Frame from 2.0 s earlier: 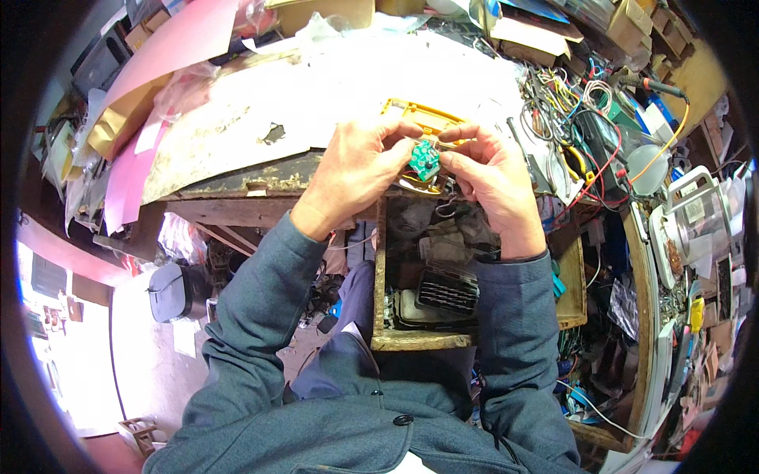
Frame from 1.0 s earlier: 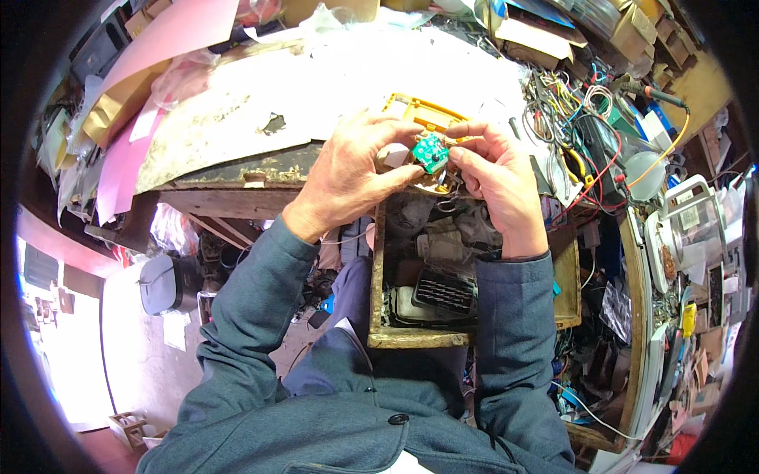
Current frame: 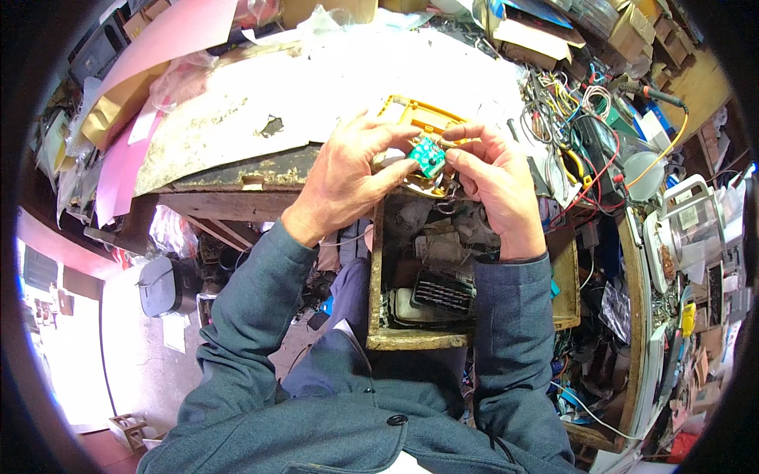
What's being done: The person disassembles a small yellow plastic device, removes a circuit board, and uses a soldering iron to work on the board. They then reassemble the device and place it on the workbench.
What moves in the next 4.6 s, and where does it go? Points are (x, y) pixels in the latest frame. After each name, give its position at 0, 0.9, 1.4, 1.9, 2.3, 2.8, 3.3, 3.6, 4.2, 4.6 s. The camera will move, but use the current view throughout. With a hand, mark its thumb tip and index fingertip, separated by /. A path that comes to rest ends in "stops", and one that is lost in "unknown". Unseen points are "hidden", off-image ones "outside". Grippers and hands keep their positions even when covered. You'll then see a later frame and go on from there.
left hand: (410, 168)/(414, 134) (379, 135)/(392, 107) (395, 153)/(409, 119) (395, 155)/(409, 117) (394, 156)/(408, 118) (401, 157)/(411, 130) (422, 176)/(419, 122) (420, 176)/(417, 110) stops

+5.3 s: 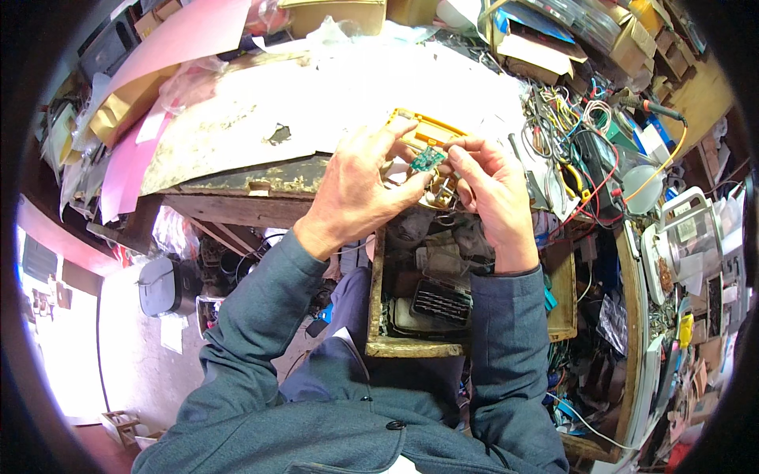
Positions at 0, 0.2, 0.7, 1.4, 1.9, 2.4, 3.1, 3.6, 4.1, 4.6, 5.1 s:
small green circuit board: (428, 160) (429, 162) (420, 157) (416, 158) (421, 164) (429, 176) (428, 182) (426, 182) (427, 183) (426, 185) (419, 187)
left hand: (418, 179)/(417, 121) (411, 174)/(413, 126) (401, 154)/(414, 131) (397, 152)/(403, 139) (401, 158)/(410, 138) (395, 192)/(400, 118) (392, 199)/(413, 127) (398, 201)/(422, 123) (394, 195)/(394, 129) (383, 194)/(390, 167) (383, 193)/(397, 178)
right hand: (449, 153)/(445, 145) (445, 158)/(441, 150) (440, 166)/(438, 151) (430, 172)/(435, 153) (423, 178)/(428, 152) (427, 182)/(433, 167) (429, 187)/(431, 176) (423, 187)/(426, 178) (424, 188)/(427, 179) (425, 190)/(427, 179) (430, 191)/(427, 181)

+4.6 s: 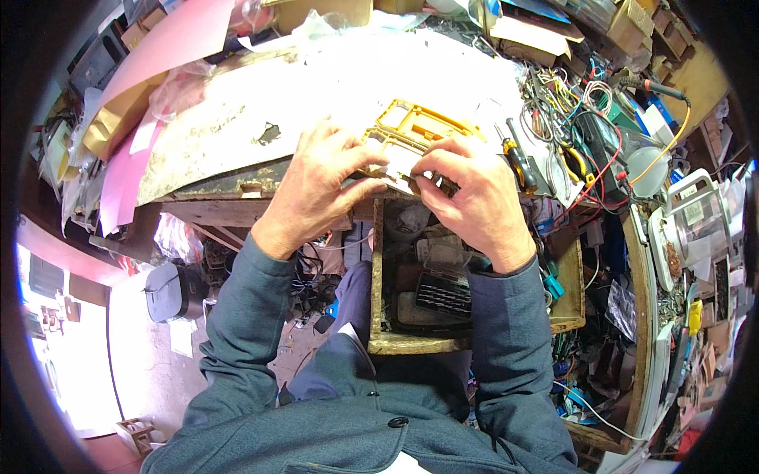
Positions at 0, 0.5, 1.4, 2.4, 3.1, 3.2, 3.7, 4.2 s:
left hand: (379, 188)/(384, 159) (379, 187)/(392, 170) (386, 191)/(396, 172) stops
right hand: (422, 181)/(422, 169) (426, 182)/(423, 172) (429, 183)/(425, 173) (453, 178)/(439, 159) (456, 185)/(439, 180) (463, 182)/(443, 174) (468, 172)/(447, 164) (460, 172)/(437, 165)

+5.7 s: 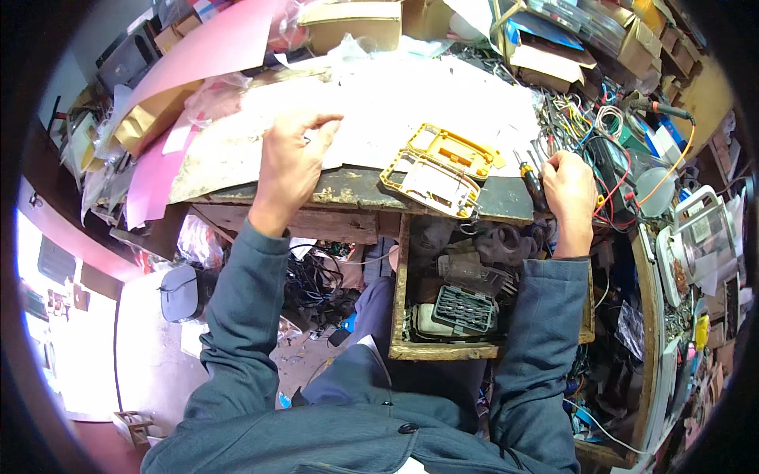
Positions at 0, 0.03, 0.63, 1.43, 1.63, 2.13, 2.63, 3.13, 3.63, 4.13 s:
slim black screwdriver: (543, 160) (544, 159) (558, 131) (505, 137) (496, 141) (489, 142) (492, 145) (483, 149) stops
left hand: (337, 128)/(338, 121) (337, 128)/(339, 122) (364, 140)/(362, 138) (361, 136)/(355, 134) (361, 135)/(353, 132) (366, 132)/(358, 133) (425, 159)/(420, 153) (427, 174)/(425, 164) (430, 173)/(426, 165) (432, 177)/(425, 167)
right hand: (548, 161)/(551, 165) (550, 159)/(553, 164) (549, 133)/(575, 106) (491, 140)/(532, 106) (482, 144)/(521, 108) (476, 147)/(515, 108) (477, 148)/(528, 108) (466, 154)/(513, 113) stops

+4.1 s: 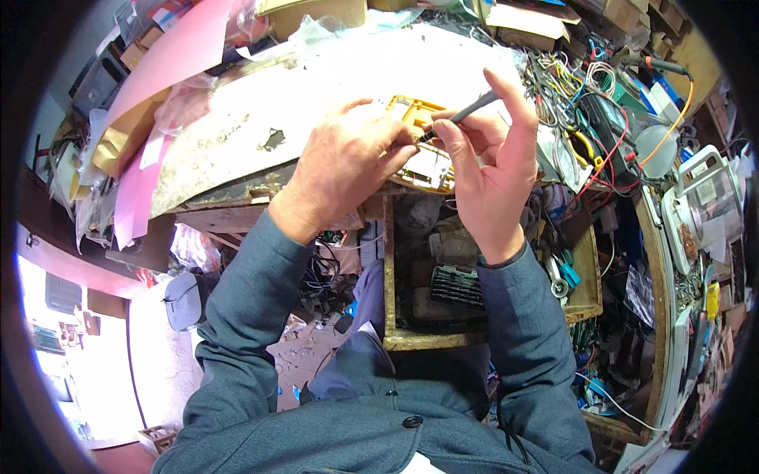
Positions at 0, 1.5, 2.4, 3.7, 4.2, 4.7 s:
yellow plastic device casing: (420, 143) (418, 140) (406, 136) (389, 136) (390, 131) (413, 142)
slim black screwdriver: (458, 116) (434, 117) (429, 114) (411, 107) (416, 109) (469, 85)
left hand: (411, 152)/(401, 142) (406, 165)/(404, 148) (405, 176)/(407, 163) (403, 176)/(404, 164) (402, 175)/(403, 166) (325, 121)/(324, 118)
right hand: (441, 126)/(487, 72) (424, 134)/(438, 76) (424, 130)/(430, 67) (402, 121)/(391, 61) (410, 125)/(401, 56) (447, 101)/(476, 35)

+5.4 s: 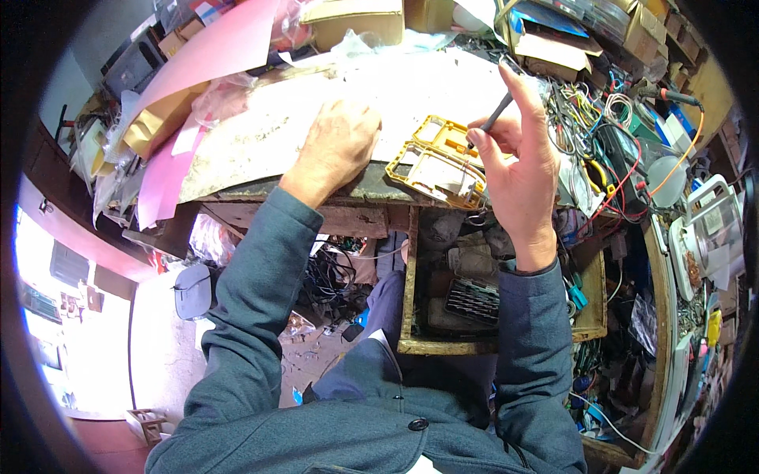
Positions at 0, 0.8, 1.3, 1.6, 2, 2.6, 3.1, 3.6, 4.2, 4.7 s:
slim black screwdriver: (493, 117) (493, 123) (490, 125) (483, 127) (472, 131) (457, 141) (457, 141) (462, 142) (460, 143) (453, 144)
left hand: (378, 130)/(375, 126) (434, 178)/(435, 172) (425, 178)/(429, 170) (431, 178)/(431, 172) (429, 177)/(431, 171) (429, 179)/(430, 172) (422, 180)/(430, 167) stops

